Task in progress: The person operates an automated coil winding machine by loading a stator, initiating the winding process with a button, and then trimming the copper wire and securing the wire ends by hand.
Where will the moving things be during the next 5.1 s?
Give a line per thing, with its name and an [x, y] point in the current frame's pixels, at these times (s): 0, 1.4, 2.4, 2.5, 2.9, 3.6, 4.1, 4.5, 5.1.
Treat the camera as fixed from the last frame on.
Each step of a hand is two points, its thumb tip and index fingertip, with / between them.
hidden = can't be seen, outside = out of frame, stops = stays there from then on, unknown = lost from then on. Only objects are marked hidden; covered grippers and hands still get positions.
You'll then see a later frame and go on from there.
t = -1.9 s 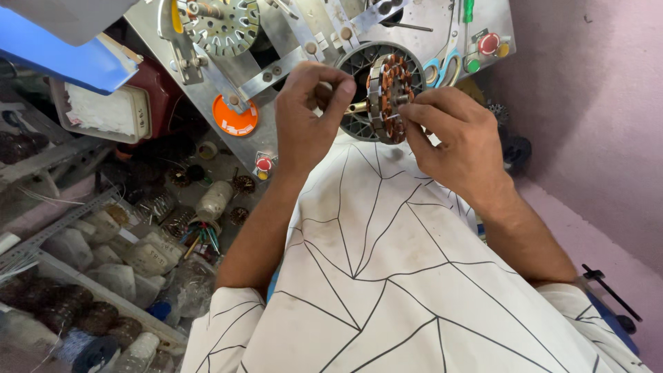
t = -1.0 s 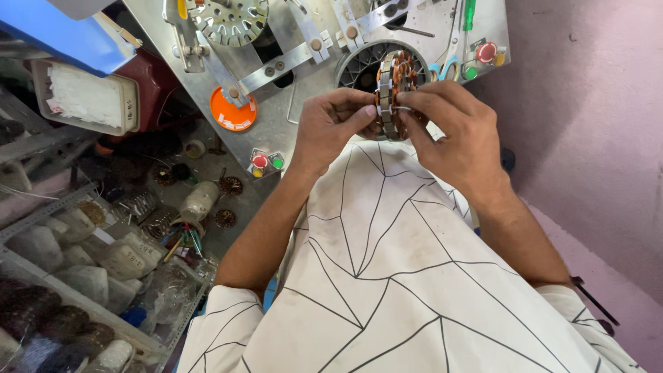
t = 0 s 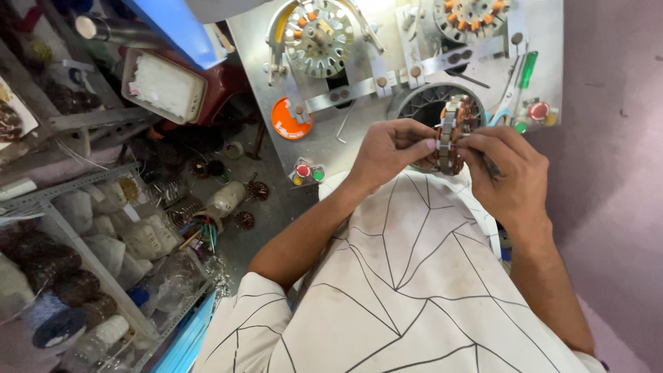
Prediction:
thin white insulating sleeve: [464, 136] [441, 189] [448, 178] [449, 177] [452, 173] [456, 168] hidden hidden hidden
left hand: [431, 143]/[437, 136] [432, 195]/[428, 178] [451, 203]/[448, 172] [452, 204]/[448, 170] [448, 186]/[443, 170] [450, 171]/[453, 152] [423, 138]/[414, 124] [429, 140]/[430, 134] [431, 141]/[432, 136]
right hand: [461, 147]/[465, 137] [483, 207]/[453, 191] [463, 191]/[456, 180] [461, 186]/[457, 174] [454, 178]/[459, 165] [457, 174]/[467, 163] [488, 149]/[496, 150] [484, 147]/[491, 152] [482, 148]/[489, 151]

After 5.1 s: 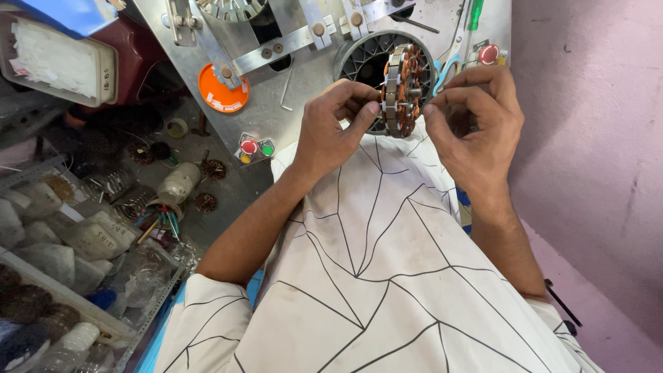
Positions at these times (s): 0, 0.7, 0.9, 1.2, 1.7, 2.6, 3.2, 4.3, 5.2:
copper-wound stator with shaft: [401, 91] [399, 91] [397, 90] [396, 95] [394, 99] [403, 89] [408, 84] [377, 91] [377, 91]
left hand: [375, 105]/[376, 99] [377, 106]/[378, 96] [377, 106]/[377, 97] [378, 109]/[375, 100] [378, 112]/[373, 104] [374, 120]/[378, 98] [380, 108]/[381, 93] [255, 132]/[238, 147] [268, 146]/[253, 152]
right hand: [429, 106]/[437, 109] [423, 106]/[431, 103] [412, 105]/[420, 99] [421, 110]/[428, 108] [419, 114]/[424, 106] [405, 127]/[418, 107] [402, 125]/[415, 103] [407, 140]/[417, 132] [269, 200]/[254, 188]

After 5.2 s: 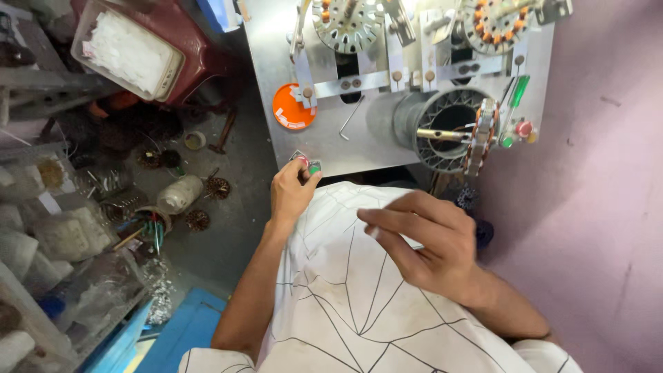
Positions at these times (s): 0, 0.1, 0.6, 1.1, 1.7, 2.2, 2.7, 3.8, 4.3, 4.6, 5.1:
copper-wound stator with shaft: [481, 138] [481, 138] [480, 138] [495, 137] [507, 135] [500, 136] [497, 135] [456, 139] [467, 141] [474, 140] [472, 150]
thin white insulating sleeve: [371, 228] [395, 216] [505, 162] [482, 150] [494, 147] [495, 146] [489, 144] hidden [489, 151] [482, 146] [475, 150]
left hand: [319, 174]/[303, 177] [316, 174]/[301, 178] [454, 194]/[465, 98] [477, 186]/[477, 93] [453, 148]/[451, 133] [451, 145]/[452, 136] [451, 145]/[452, 138] [430, 169]/[424, 149] [457, 174]/[443, 151] [458, 168]/[445, 140] [439, 147]/[435, 140]
right hand: [376, 224]/[370, 211] [358, 215]/[354, 201] [515, 163]/[527, 153] [494, 160]/[505, 151] [505, 154]/[517, 149] [505, 153]/[515, 149] [490, 145]/[506, 136] [484, 145]/[484, 148] [481, 152]/[486, 147] [480, 150]/[489, 138] [477, 159]/[493, 138]

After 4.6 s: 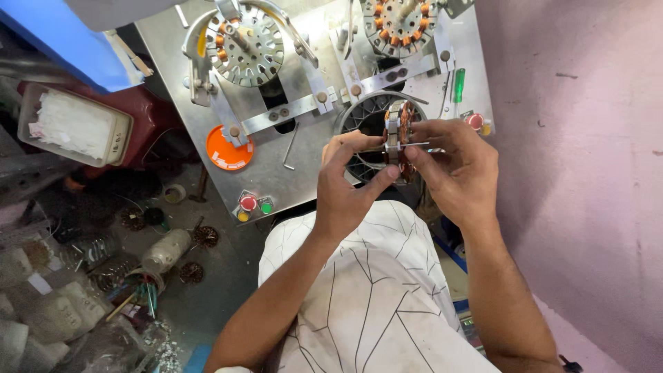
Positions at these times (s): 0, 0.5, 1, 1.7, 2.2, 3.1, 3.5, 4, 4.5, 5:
left hand: [395, 169]/[380, 144] [373, 152]/[370, 146] [402, 177]/[400, 167] [383, 151]/[381, 145] [377, 154]/[378, 148] stops
right hand: [414, 148]/[419, 135] [417, 157]/[425, 135] [426, 182]/[437, 156] [441, 160]/[444, 157] [438, 156]/[439, 156] [439, 156]/[438, 157] [438, 157]/[439, 156] [437, 157]/[437, 156] [437, 157]/[438, 155] [439, 152]/[439, 153]

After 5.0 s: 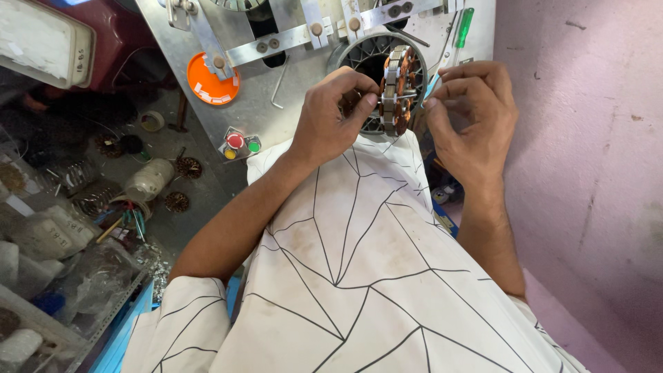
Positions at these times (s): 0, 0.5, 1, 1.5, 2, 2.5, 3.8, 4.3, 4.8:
copper-wound stator with shaft: [397, 91] [398, 91] [400, 92] [397, 90] [410, 93] [416, 83] [383, 87] [374, 81] [356, 81]
thin white insulating sleeve: [406, 96] [404, 98] [405, 100] [406, 97] [390, 103] hidden hidden hidden hidden
left hand: [374, 97]/[372, 92] [372, 95]/[371, 91] [374, 101]/[374, 93] [377, 102]/[374, 94] [354, 106]/[350, 71] [380, 99]/[378, 92] [395, 100]/[391, 82] [332, 113]/[335, 85] [368, 113]/[366, 104]
right hand: [436, 95]/[436, 96] [417, 97]/[424, 84] [418, 106]/[423, 94] [422, 102]/[423, 96] [424, 106]/[428, 96] [414, 124]/[424, 99] [348, 117]/[418, 70] [363, 156]/[366, 162] [387, 113]/[372, 111]

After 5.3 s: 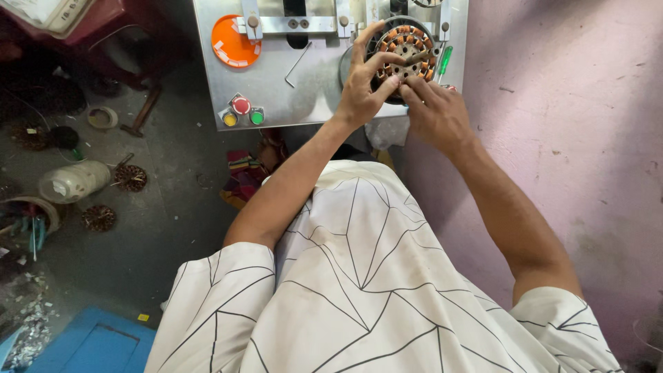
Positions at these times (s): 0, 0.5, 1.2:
left hand: [398, 78]/[400, 68] [405, 96]/[405, 87] [395, 96]/[399, 93]

